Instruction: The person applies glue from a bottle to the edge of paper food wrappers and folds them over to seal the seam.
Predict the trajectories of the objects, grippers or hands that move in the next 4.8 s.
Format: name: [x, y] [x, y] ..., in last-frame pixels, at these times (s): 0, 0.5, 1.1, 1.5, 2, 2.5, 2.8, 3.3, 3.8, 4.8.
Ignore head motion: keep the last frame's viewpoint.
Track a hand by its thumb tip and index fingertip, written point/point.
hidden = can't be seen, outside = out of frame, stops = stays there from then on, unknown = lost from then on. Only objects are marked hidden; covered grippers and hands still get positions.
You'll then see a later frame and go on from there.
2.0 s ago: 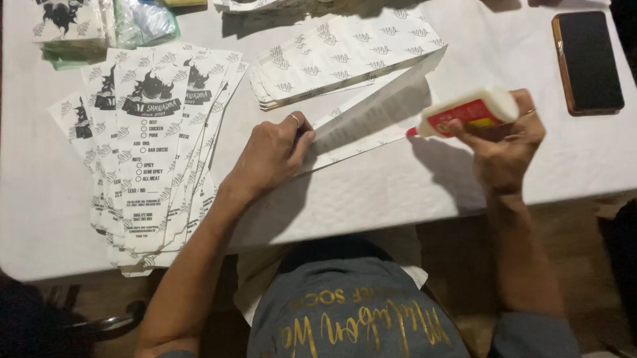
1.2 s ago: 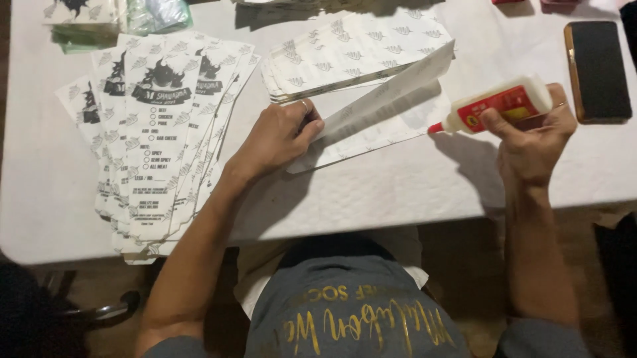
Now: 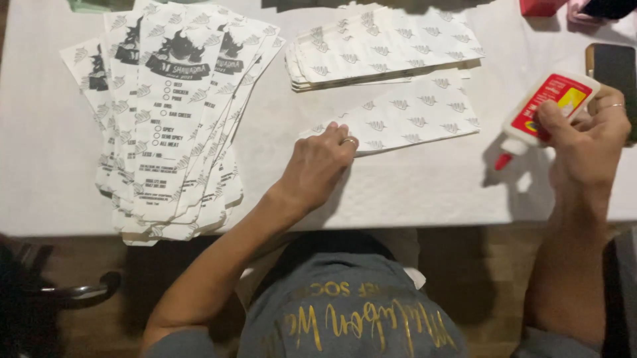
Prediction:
white glue bottle with red cap: [547, 111] [552, 126] stops
left hand: [327, 151]/[340, 155] [340, 153]/[342, 157] [341, 151]/[342, 158] [341, 151]/[343, 157] [337, 151]/[343, 158] [349, 157]/[344, 155] [333, 159]/[346, 157] [331, 158]/[341, 153] [395, 205]/[364, 145] [438, 148]/[408, 99]
right hand: [546, 103]/[580, 91] [466, 140]/[466, 128] [461, 140]/[459, 136] [466, 134]/[459, 136] [462, 135]/[456, 136] [460, 135]/[455, 140] [467, 136]/[454, 138] [448, 155]/[435, 140] [420, 184]/[412, 145] [420, 127]/[435, 73]

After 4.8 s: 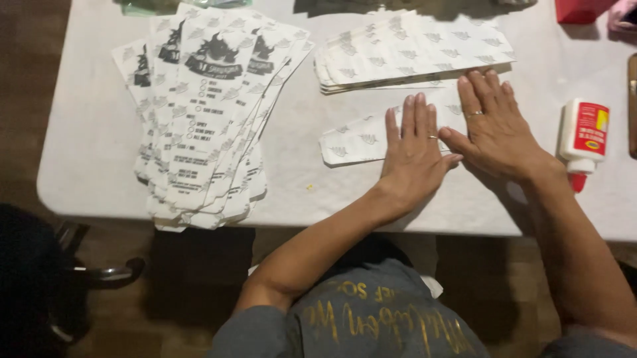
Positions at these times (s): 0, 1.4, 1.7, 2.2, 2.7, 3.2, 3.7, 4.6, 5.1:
white glue bottle with red cap: [585, 137] [585, 137] [585, 137] [585, 137] [585, 137] [615, 133] outside outside [635, 145]
printed paper shawarma wrapper: [408, 129] [368, 97] [169, 44] [210, 102] stops
printed paper shawarma wrapper: [423, 52] [423, 52] [425, 57] [434, 130] [445, 129] [444, 126] [449, 122] [444, 123] [441, 130]
left hand: [461, 155]/[433, 104] [350, 116]/[343, 96] [161, 91]/[139, 55] [370, 165]/[363, 138] [400, 160]/[397, 135] [387, 157]/[386, 166] [399, 142]/[401, 161] [401, 145]/[385, 143] [379, 152]/[382, 151]
right hand: [444, 132]/[462, 79] [476, 78]/[497, 38] [456, 76]/[424, 44] [453, 159]/[429, 135] [566, 142]/[616, 123] [597, 136]/[613, 132] [629, 140]/outside [620, 147]/outside [618, 148]/outside

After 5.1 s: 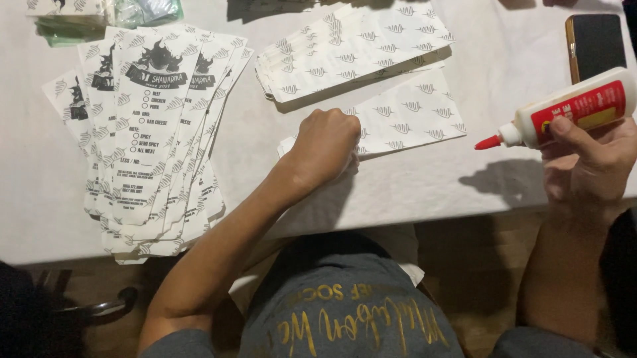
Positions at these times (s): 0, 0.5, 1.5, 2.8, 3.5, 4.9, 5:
white glue bottle with red cap: [567, 110] [532, 122] [544, 117] [400, 130] [519, 124] stops
printed paper shawarma wrapper: [378, 122] [381, 122] [382, 120] [371, 116] [372, 123] [247, 130] [152, 124]
printed paper shawarma wrapper: [362, 56] [362, 56] [362, 56] [362, 56] [362, 56] [386, 97] [378, 128]
left hand: [335, 149]/[337, 149] [337, 135]/[336, 141] [351, 121]/[339, 127] [359, 120]/[338, 129] [377, 191]/[372, 143] [184, 149]/[177, 104] [65, 124]/[46, 104]
right hand: [555, 115]/[574, 106] [524, 125]/[560, 106] [532, 117]/[583, 114] [400, 131]/[412, 121] [365, 202]/[371, 142] [416, 114]/[390, 101] [414, 140]/[388, 124]

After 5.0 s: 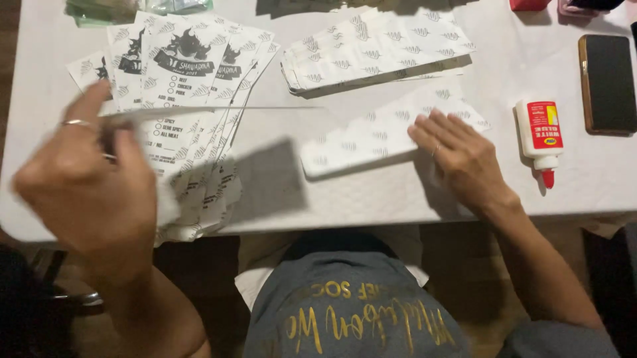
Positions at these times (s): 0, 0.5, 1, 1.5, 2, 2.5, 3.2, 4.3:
white glue bottle with red cap: [540, 134] [540, 134] [552, 134] [614, 134] [605, 135] [603, 134] [592, 135] [590, 137]
printed paper shawarma wrapper: [189, 111] [214, 120] [199, 122] stops
left hand: [107, 104]/[93, 83] [192, 134]/[197, 161] [333, 157]/[326, 136] [366, 174]/[376, 155] [351, 169]/[364, 166] [356, 167]/[366, 168] [367, 165]/[375, 174] [359, 162]/[366, 171]
right hand: [433, 147]/[409, 130] [536, 143]/[570, 119] [541, 139]/[555, 129] [595, 135]/[607, 133] [583, 136]/[605, 130] [577, 137]/[593, 137] [568, 137]/[585, 141] [569, 141]/[590, 140]

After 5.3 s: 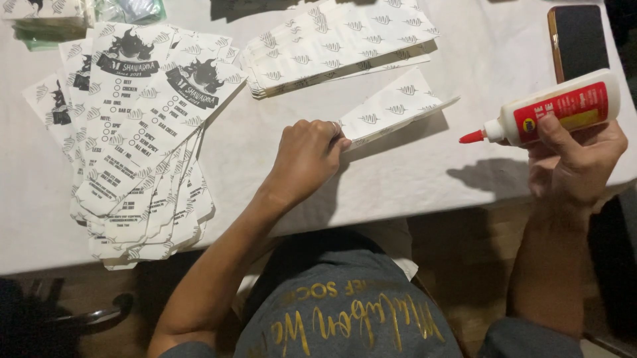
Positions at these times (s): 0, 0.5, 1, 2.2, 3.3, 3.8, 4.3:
white glue bottle with red cap: [550, 110] [549, 112] [476, 126] [369, 161] [504, 115] stops
left hand: [344, 141]/[337, 149] [351, 144]/[338, 153] [344, 136]/[331, 145] [342, 134]/[333, 137] [338, 191]/[353, 173] [316, 199]/[321, 182] [322, 174]/[304, 164]
right hand: [543, 113]/[565, 115] [541, 116]/[568, 112] [463, 137]/[497, 121] [361, 176]/[386, 155] [471, 133]/[477, 128] [412, 182]/[447, 124] [356, 206]/[363, 139]

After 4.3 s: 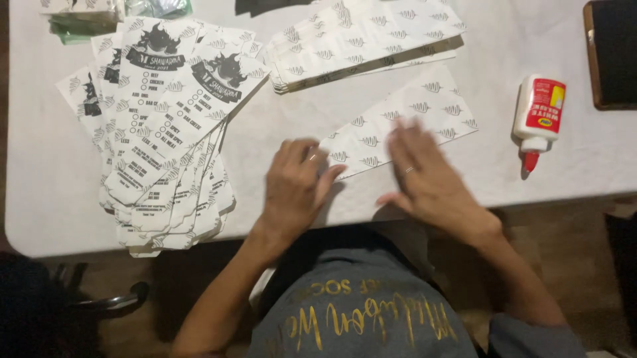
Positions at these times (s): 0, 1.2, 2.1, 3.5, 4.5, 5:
white glue bottle with red cap: [539, 117] [539, 117] [539, 117] [452, 128] [452, 129] [350, 158]
printed paper shawarma wrapper: [388, 127] [141, 58] [160, 116] stops
printed paper shawarma wrapper: [370, 42] [368, 37] [381, 125] [385, 121] [379, 119] [386, 113]
left hand: [344, 170]/[327, 159] [145, 112]/[124, 94] [368, 161]/[362, 148] [351, 132]/[348, 134] [348, 126]/[348, 134] [349, 126]/[346, 128]
right hand: [377, 204]/[388, 135] [419, 60]/[388, 40] [417, 142]/[394, 135] [438, 141]/[471, 122] [445, 138]/[478, 128] [345, 171]/[366, 148]

